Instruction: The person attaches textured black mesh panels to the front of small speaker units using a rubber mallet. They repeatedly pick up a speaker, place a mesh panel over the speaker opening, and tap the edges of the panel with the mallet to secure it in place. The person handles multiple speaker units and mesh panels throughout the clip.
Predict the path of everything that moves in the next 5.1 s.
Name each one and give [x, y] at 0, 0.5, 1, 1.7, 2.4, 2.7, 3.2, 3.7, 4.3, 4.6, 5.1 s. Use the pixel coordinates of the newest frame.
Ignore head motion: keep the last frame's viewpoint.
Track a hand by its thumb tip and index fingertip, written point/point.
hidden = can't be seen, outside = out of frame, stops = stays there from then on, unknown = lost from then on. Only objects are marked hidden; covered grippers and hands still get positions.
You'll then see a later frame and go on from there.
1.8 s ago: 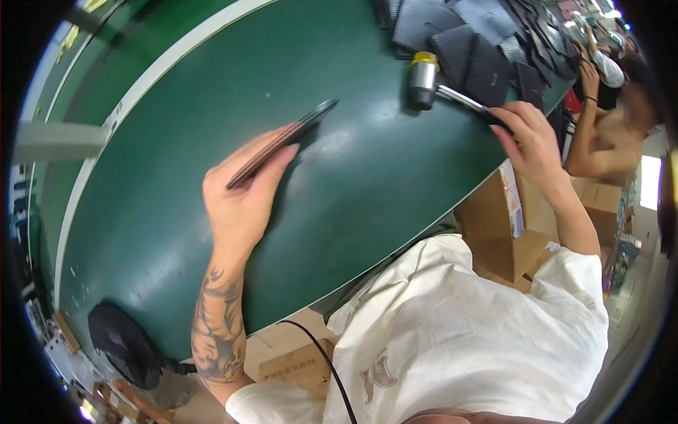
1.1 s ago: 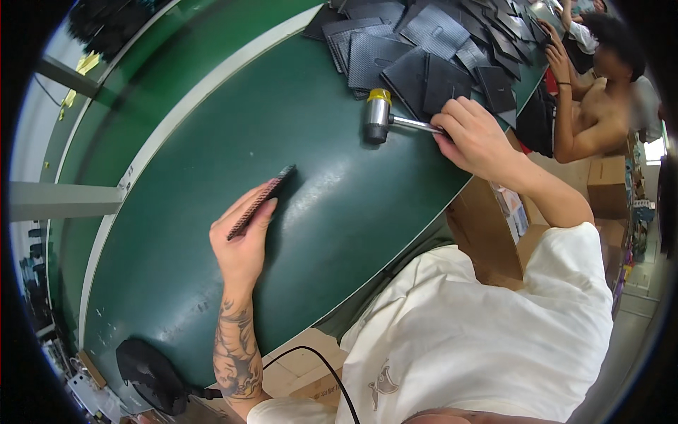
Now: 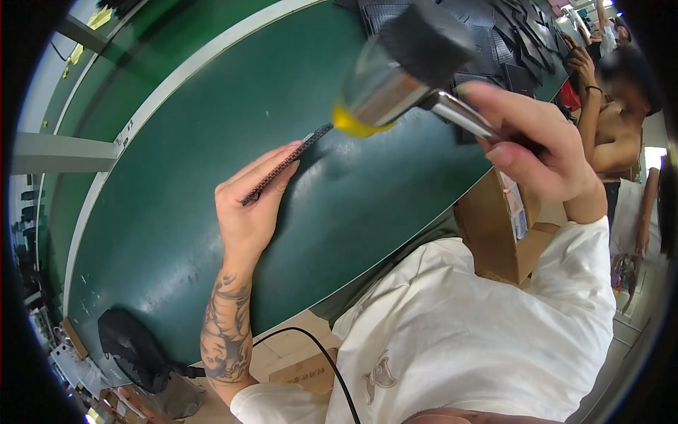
rubber mallet with yellow and black head: [450, 109] [375, 128] [316, 137] [310, 156] [398, 112] [447, 75] [379, 114] [387, 99] [362, 106] [400, 97] [414, 106]
black mesh panel: [287, 163] [284, 164] [281, 160] [299, 163] [283, 162] [279, 154] [285, 168] [322, 180] [280, 143] [277, 141] [283, 147]
left hand: [292, 170]/[292, 147] [292, 170]/[288, 146] [289, 165]/[284, 151] [293, 173]/[294, 149] [293, 171]/[289, 146] [279, 166]/[276, 149] [281, 173]/[285, 159] [241, 169]/[201, 114] [278, 164]/[276, 148] [276, 163]/[272, 149] [276, 165]/[271, 151]
right hand: [490, 150]/[454, 92] [442, 158]/[380, 121] [413, 167]/[323, 132] [416, 175]/[327, 135] [458, 152]/[405, 82] [461, 123]/[425, 112] [353, 159]/[364, 143] [355, 135]/[370, 116] [367, 130]/[347, 127] [421, 132]/[379, 76] [438, 156]/[398, 77]

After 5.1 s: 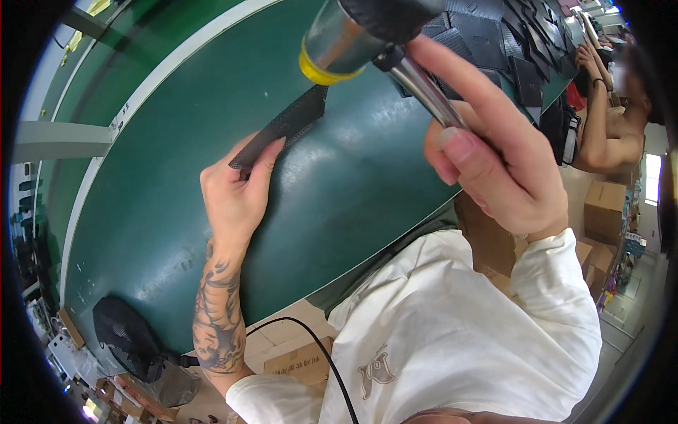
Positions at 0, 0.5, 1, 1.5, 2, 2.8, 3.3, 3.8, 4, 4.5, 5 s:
rubber mallet with yellow and black head: [424, 87] [408, 71] [364, 101] [342, 102] [441, 90] [337, 124] [326, 79] [348, 92] [362, 69] [342, 61] [342, 62]
black mesh panel: [282, 128] [279, 123] [275, 129] [276, 130] [277, 131] [241, 135] [199, 125] [219, 129] [234, 122] [250, 127] [271, 159]
left hand: [273, 148]/[268, 133] [270, 147]/[267, 131] [270, 147]/[266, 131] [272, 144]/[266, 131] [271, 146]/[267, 132] [242, 142]/[240, 133] [201, 136]/[200, 124] [225, 143]/[218, 131] [233, 133]/[228, 121] [243, 142]/[237, 122] [245, 162]/[255, 132]
right hand: [449, 142]/[407, 56] [438, 131]/[385, 37] [416, 137]/[362, 69] [403, 157]/[343, 77] [460, 130]/[427, 61] [383, 159]/[350, 122] [366, 111]/[338, 70] [374, 118]/[346, 89] [376, 86]/[350, 56] [352, 86]/[340, 59] [299, 132]/[290, 121]

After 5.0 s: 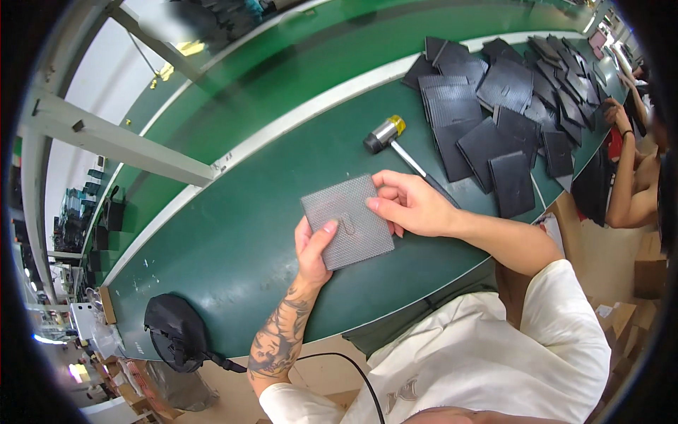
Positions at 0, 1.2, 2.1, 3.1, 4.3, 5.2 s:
black mesh panel: [347, 223] [356, 215] [353, 205] [349, 206] [355, 160] hidden
left hand: [329, 222]/[337, 201] [301, 207]/[339, 194] [331, 219]/[345, 202] unknown
right hand: [370, 206]/[363, 196] [386, 209]/[384, 191] [381, 197]/[379, 186] [375, 197]/[373, 187] [362, 125]/[360, 122] [343, 134]/[348, 136]

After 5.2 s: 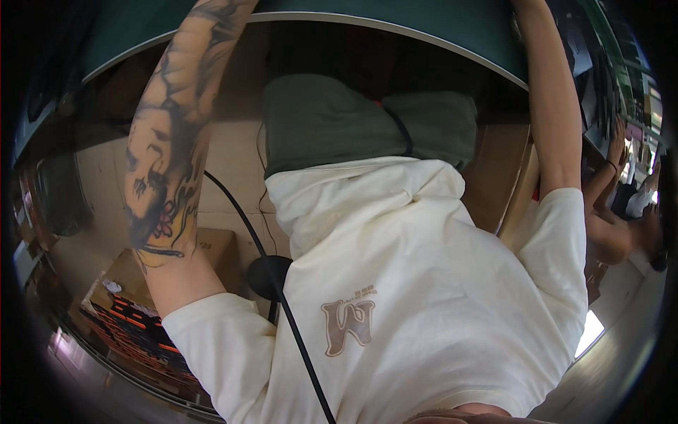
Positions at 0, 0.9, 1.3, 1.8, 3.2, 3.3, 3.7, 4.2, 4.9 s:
right hand: outside outside outside outside [541, 14]/outside [547, 20]/outside [531, 19]/outside outside outside

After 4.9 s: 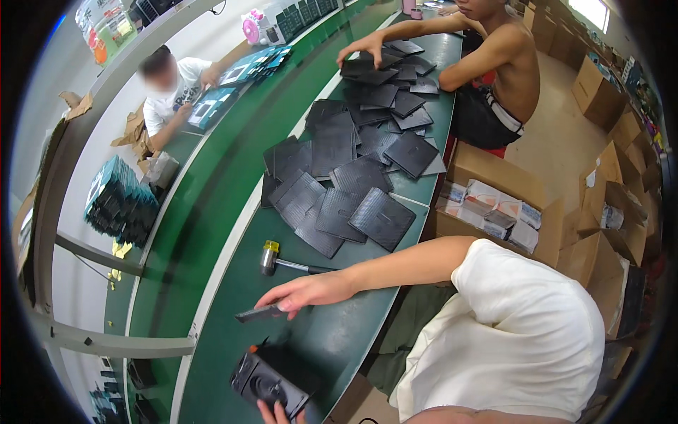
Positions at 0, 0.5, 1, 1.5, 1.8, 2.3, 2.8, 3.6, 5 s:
black mesh panel: [263, 312] [338, 324] [312, 347] [315, 346] [316, 346] [315, 349] [312, 348] [284, 336] [283, 338]
small black speaker unit: [269, 387] [290, 351] [280, 365] [286, 361] [296, 354] [295, 358] [292, 359] [273, 352] [273, 344]
left hand: [300, 412]/[278, 402] [347, 373]/[312, 361] [295, 373]/[276, 351] [306, 369]/[280, 349] [279, 362]/[268, 341] [274, 349]/[262, 334] [270, 349]/[266, 333] [261, 371]/[245, 359] [253, 344]/[245, 331]
right hand: [282, 310]/[260, 312] [373, 333]/[321, 323] [347, 351]/[306, 354] [355, 346]/[311, 356] [354, 344]/[312, 356] [354, 348]/[315, 359] [351, 359]/[324, 374] [319, 319]/[290, 295] [312, 335]/[292, 302]

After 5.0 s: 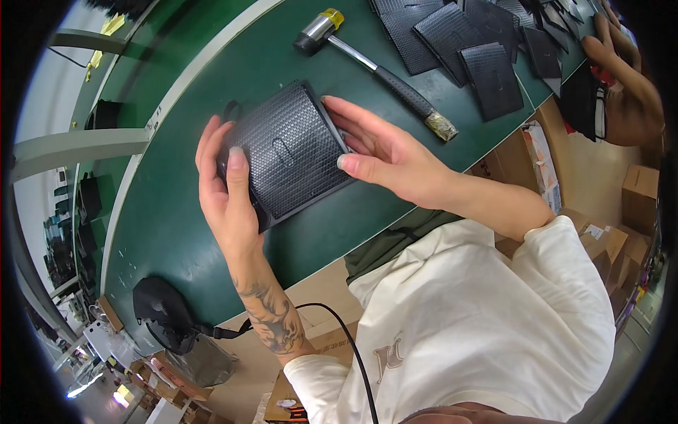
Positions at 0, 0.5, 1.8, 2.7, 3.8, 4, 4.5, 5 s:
black mesh panel: [288, 152] [288, 152] [301, 138] [286, 150] [296, 141] [268, 134] [211, 266] hidden
small black speaker unit: [284, 158] [285, 158] [310, 145] [278, 161] [298, 149] [289, 152] stops
left hand: [236, 148]/[231, 124] [239, 147]/[233, 125] [302, 204]/[254, 103] [267, 224]/[248, 106] [312, 194]/[275, 104] [274, 195]/[209, 96] [180, 339]/[214, 213] [148, 215]/[163, 182]
right hand: [344, 165]/[328, 103] [332, 178]/[325, 102] [324, 174]/[323, 83] [313, 198]/[319, 96] [354, 176]/[330, 103] [386, 174]/[365, 98] [494, 152]/[473, 91] unknown

